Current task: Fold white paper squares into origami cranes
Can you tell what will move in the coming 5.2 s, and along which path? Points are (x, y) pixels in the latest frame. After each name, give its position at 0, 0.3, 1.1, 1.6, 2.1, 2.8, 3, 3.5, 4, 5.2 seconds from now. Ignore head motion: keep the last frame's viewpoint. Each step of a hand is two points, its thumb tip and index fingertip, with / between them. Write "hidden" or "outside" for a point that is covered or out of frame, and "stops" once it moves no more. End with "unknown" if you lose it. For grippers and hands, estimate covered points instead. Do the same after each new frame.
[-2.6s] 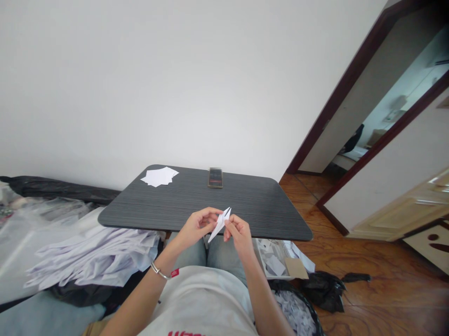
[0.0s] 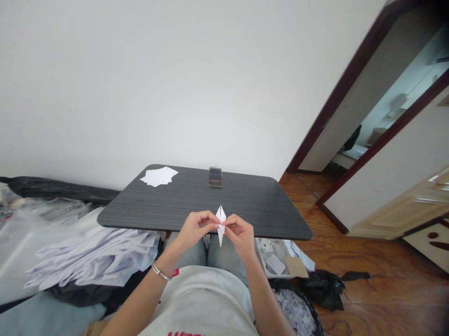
left hand: (220, 227)/(218, 226) (221, 227)/(218, 227) (224, 222)/(218, 226) (223, 220)/(218, 225) (224, 219)/(218, 220) (223, 217)/(217, 222) (225, 218)/(219, 224) (225, 218)/(220, 224) (224, 219)/(216, 217) (230, 225)/(224, 214)
right hand: (222, 227)/(222, 227) (224, 225)/(223, 226) (225, 223)/(225, 228) (224, 222)/(227, 225) (224, 220)/(231, 223) (224, 219)/(225, 216) (225, 217)/(224, 221) (225, 217)/(226, 226) (225, 218)/(225, 224) (228, 216)/(230, 227)

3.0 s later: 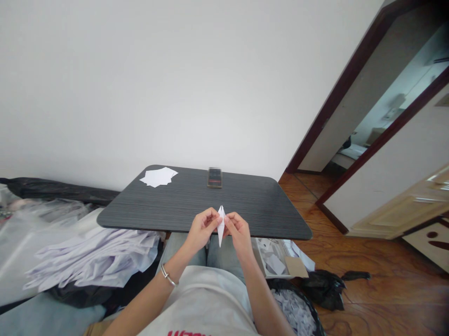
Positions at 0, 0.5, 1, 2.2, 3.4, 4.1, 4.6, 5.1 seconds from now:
partly folded white paper crane: (221, 224) (221, 225) (221, 224) (224, 227) (222, 215) (222, 219) stops
left hand: (224, 218)/(218, 224) (224, 219)/(219, 225) (223, 219)/(216, 217) (229, 225)/(223, 215) (221, 218)/(219, 221) stops
right hand: (224, 217)/(223, 221) (224, 217)/(226, 226) (224, 218)/(224, 224) (227, 216)/(229, 227) (233, 215)/(235, 208) (225, 220)/(223, 216) (226, 221)/(225, 219) (225, 224)/(224, 220)

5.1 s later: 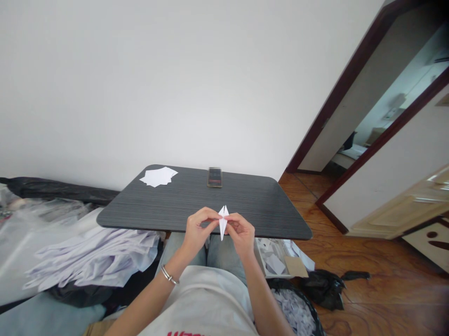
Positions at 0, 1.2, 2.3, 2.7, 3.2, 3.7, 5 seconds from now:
left hand: (221, 220)/(222, 222) (221, 220)/(221, 224) (222, 218)/(220, 216) (223, 221)/(220, 214) (222, 221)/(220, 214) (221, 218)/(216, 215) (220, 215)/(221, 219)

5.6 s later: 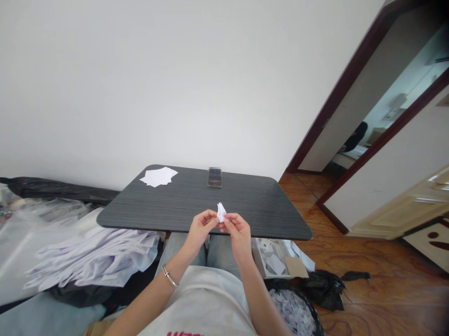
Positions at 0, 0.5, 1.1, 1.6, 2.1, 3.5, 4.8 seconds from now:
partly folded white paper crane: (221, 213) (220, 212) (220, 214) (224, 216) (223, 225) (221, 221) (221, 218)
left hand: (222, 219)/(221, 220) (220, 219)/(220, 220) (222, 219)/(222, 222) (220, 223)/(222, 224) (217, 228)/(220, 232) (218, 227)/(214, 228) (220, 222)/(218, 222)
right hand: (225, 220)/(224, 218) (223, 220)/(221, 217) (224, 224)/(220, 218) (226, 223)/(224, 224) (226, 229)/(226, 233) (225, 228)/(225, 229) (223, 225)/(222, 218)

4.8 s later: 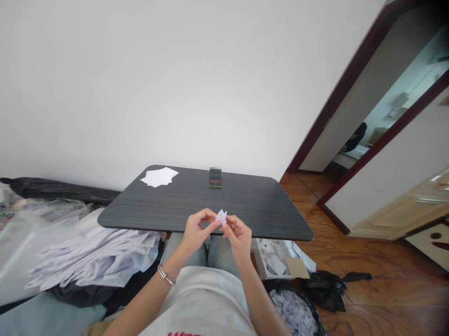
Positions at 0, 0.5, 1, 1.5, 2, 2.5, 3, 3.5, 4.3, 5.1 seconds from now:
left hand: (220, 222)/(218, 223) (220, 223)/(218, 222) (220, 223)/(219, 222) (220, 222)/(218, 223) (220, 220)/(217, 220) (219, 217)/(213, 218) (220, 219)/(214, 218) (220, 220)/(214, 217) (221, 220)/(216, 213) (220, 220)/(218, 219)

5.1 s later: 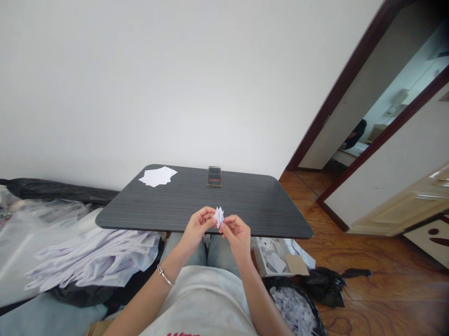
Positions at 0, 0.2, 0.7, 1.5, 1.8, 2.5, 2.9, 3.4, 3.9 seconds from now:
right hand: (220, 224)/(222, 224) (224, 220)/(222, 225) (226, 220)/(229, 217) (220, 222)/(222, 219) (222, 221)/(224, 221) (222, 221)/(224, 221) (222, 222)/(223, 223) (223, 223)/(222, 224) (223, 224)/(220, 226)

